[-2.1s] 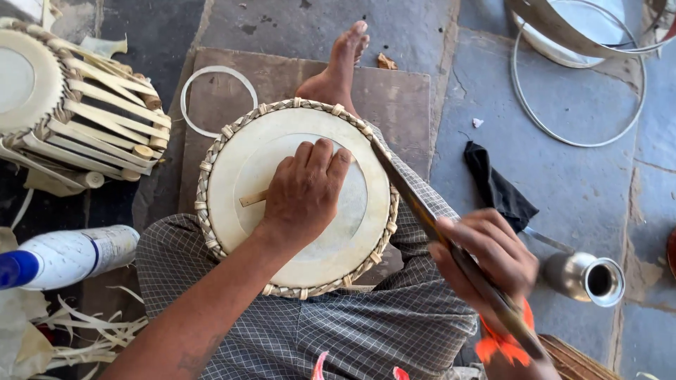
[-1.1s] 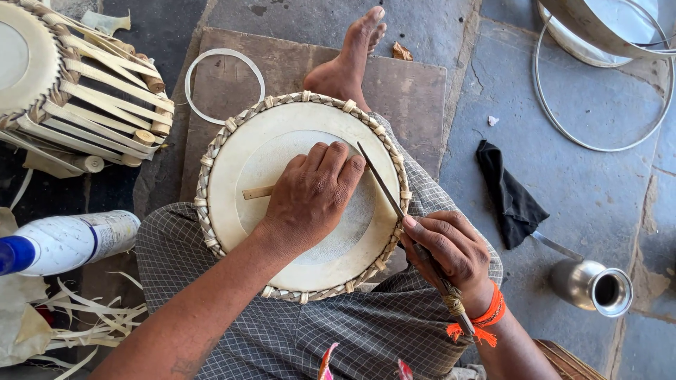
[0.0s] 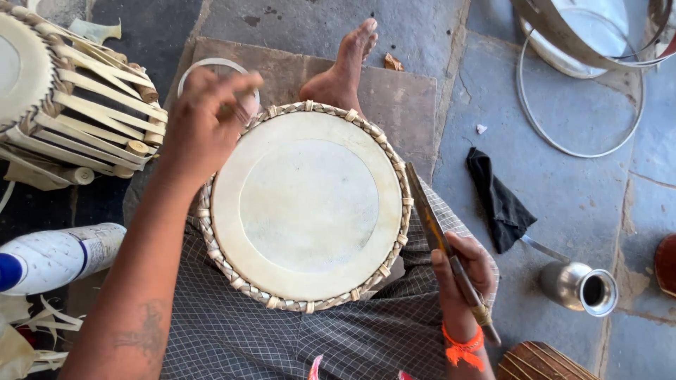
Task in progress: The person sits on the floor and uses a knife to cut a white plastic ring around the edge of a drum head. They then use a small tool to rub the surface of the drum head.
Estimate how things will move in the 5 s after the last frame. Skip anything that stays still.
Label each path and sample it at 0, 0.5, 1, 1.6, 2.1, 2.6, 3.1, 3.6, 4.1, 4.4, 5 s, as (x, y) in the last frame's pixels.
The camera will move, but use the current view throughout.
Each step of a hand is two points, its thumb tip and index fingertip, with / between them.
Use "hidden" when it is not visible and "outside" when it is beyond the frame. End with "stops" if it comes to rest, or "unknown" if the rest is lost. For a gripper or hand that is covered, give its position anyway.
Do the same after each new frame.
drum with cream skin and braided rim: (306, 206) (318, 204) (309, 203) (309, 203) (309, 203) (309, 203) (309, 203) (309, 203) (307, 220) (311, 204) (308, 200)
long knife with cord-wrapped handle: (449, 251) (466, 239) (473, 247) (432, 213) (428, 208) (428, 220) (430, 239) (461, 234) (481, 212) stops
flat bamboo stick: (224, 108) (204, 169) (278, 197) (298, 190) (302, 195) (302, 192) (305, 189) (203, 85) (211, 160) (202, 167) (286, 201)
left hand: (256, 105)/(255, 76) (232, 157)/(224, 141) (320, 181)/(333, 170) (345, 174)/(348, 150) (346, 173)/(349, 147) (349, 178)/(353, 154) (353, 177)/(355, 159) (202, 97)/(202, 66) (236, 154)/(234, 133) (218, 164)/(211, 143) (322, 186)/(323, 178)
right hand: (440, 252)/(452, 238) (453, 237)/(467, 224) (462, 244)/(477, 230) (414, 212)/(423, 195) (414, 210)/(416, 192) (412, 222)/(417, 204) (412, 235)/(419, 219) (449, 228)/(462, 219) (469, 215)/(484, 207) (464, 210)/(478, 201) (469, 213)/(480, 201)

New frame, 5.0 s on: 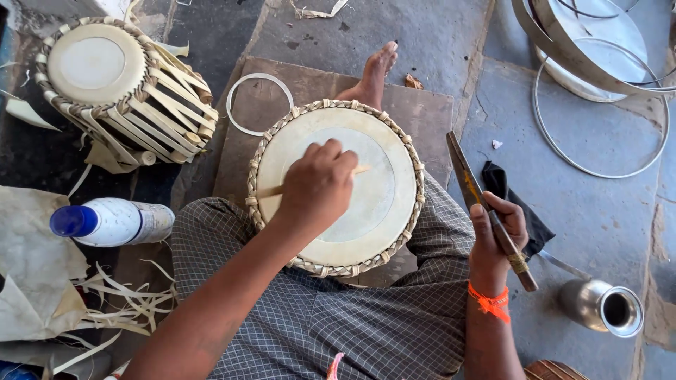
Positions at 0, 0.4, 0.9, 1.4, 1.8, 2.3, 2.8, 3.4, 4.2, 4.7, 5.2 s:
drum with cream skin and braided rim: (336, 188) (336, 188) (336, 188) (336, 188) (336, 188) (336, 188) (336, 188) (336, 188) (336, 188) (328, 184) (318, 178)
long knife with cord-wrapped handle: (488, 211) (476, 204) (437, 182) (432, 194) (430, 203) (428, 215) (425, 226) (415, 242) (402, 269) (436, 193) (448, 209)
flat bamboo stick: (313, 182) (331, 166) (327, 174) (326, 173) (327, 172) (328, 171) (328, 170) (329, 170) (333, 166) (333, 170) (319, 153)
left hand: (346, 171)/(347, 163) (362, 159)/(364, 139) (364, 161)/(367, 135) (366, 161)/(369, 139) (368, 166)/(371, 146) (372, 166)/(372, 154) (374, 170)/(377, 158) (374, 174)/(380, 162) (374, 180)/(382, 172) (370, 171)/(376, 162) (361, 156)/(366, 133)
right hand: (478, 208)/(488, 199) (455, 207)/(469, 188) (421, 185)/(426, 165) (418, 194)/(423, 177) (417, 204)/(422, 186) (416, 215)/(421, 198) (412, 229)/(419, 212) (402, 243)/(413, 229) (390, 261)/(401, 255) (431, 204)/(435, 193) (438, 213)/(450, 202)

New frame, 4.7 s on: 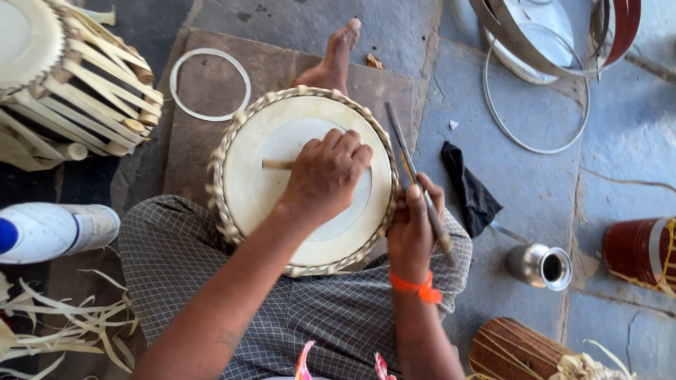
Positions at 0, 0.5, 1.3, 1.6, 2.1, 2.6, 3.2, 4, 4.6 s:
long knife with cord-wrapped handle: (418, 185) (431, 200) (441, 202) (441, 201) (428, 202) (417, 200) (411, 198) (400, 225) (411, 199)
flat bamboo stick: (315, 166) (299, 149) (303, 147) (303, 147) (305, 150) (307, 148) (306, 147) (310, 147) (316, 144)
left hand: (353, 166)/(360, 156) (343, 149)/(347, 125) (359, 125)/(354, 126) (348, 154)/(350, 135) (347, 151)/(352, 126) (356, 153)/(360, 140) (354, 152)/(355, 140) (349, 148)/(357, 142) (356, 160)/(362, 144)
right hand: (414, 196)/(416, 185) (422, 204)/(433, 193) (430, 204)/(443, 193) (429, 204)/(443, 194) (413, 207)/(427, 193) (400, 201)/(413, 188) (395, 200)/(404, 186) (388, 220)/(398, 210) (399, 210)/(405, 201)

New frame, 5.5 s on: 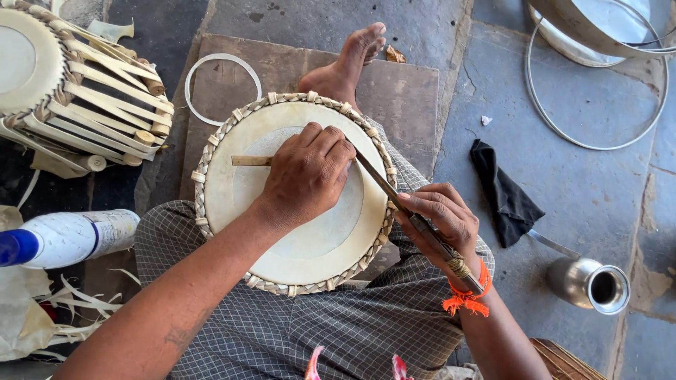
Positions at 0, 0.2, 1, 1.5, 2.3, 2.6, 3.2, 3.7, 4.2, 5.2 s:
long knife with cord-wrapped handle: (413, 215) (412, 212) (409, 238) (410, 224) (398, 240) (395, 249) (379, 281) (403, 216) (420, 166) (397, 206)
left hand: (345, 162)/(346, 152) (346, 163)/(347, 151) (343, 164)/(344, 155) (350, 163)/(350, 152) (349, 166)/(352, 153) (348, 168)/(353, 154) (349, 175)/(345, 167) (229, 121)/(225, 92) (278, 163)/(254, 115) (341, 156)/(340, 149)
right hand: (394, 212)/(401, 193) (392, 208)/(398, 189) (395, 234)/(404, 222) (395, 219)/(405, 206) (383, 232)/(391, 220) (381, 240)/(388, 230) (371, 271)/(381, 263) (402, 221)/(409, 208) (416, 170)/(421, 158) (383, 205)/(388, 191)

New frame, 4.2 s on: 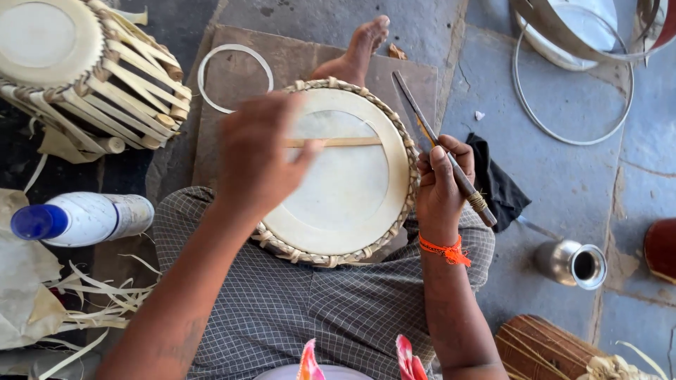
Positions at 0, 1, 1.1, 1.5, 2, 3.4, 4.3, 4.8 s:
long knife with cord-wrapped handle: (441, 150) (424, 186) (424, 188) (420, 206) (421, 219) (415, 229) (441, 222) (437, 163)
left hand: (313, 146)/(295, 99) (370, 140)/(370, 133) (370, 139)/(370, 134) (365, 139)/(371, 134) (374, 144)/(371, 137) (371, 145)/(380, 140) (309, 133)/(302, 120) (293, 160)/(265, 119)
right hand: (439, 153)/(442, 143) (409, 185)/(417, 170) (410, 187)/(418, 173) (408, 204)/(417, 194) (408, 214)/(419, 206) (401, 221)/(413, 214) (429, 228)/(442, 215) (431, 164)/(437, 154)

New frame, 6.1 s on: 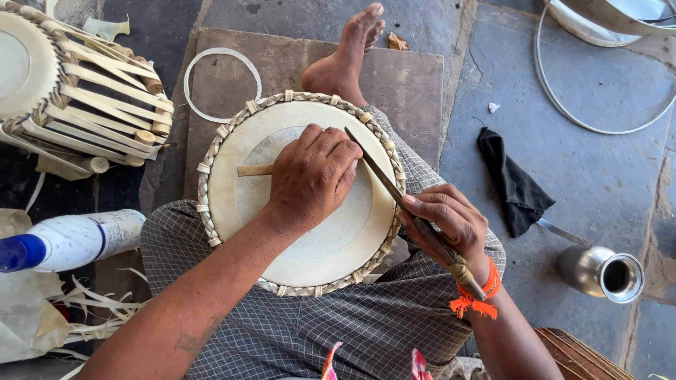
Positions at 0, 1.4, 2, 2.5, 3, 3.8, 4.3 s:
long knife with cord-wrapped handle: (415, 213) (406, 259) (388, 288) (410, 224) (425, 182) (435, 217) (414, 219)
flat bamboo stick: (297, 167) (302, 165) (307, 166) (315, 169) (306, 165) stops
left hand: (353, 160)/(353, 151) (362, 165)/(355, 163) (360, 166)/(352, 172) (239, 132)/(220, 88) (306, 178)/(297, 127) (368, 167)/(363, 152) (357, 167)/(359, 157)
right hand: (399, 212)/(405, 197) (390, 248)/(400, 240) (378, 277)/(389, 272) (407, 230)/(418, 217) (425, 189)/(432, 176) (414, 218)/(432, 205) (397, 216)/(408, 203)

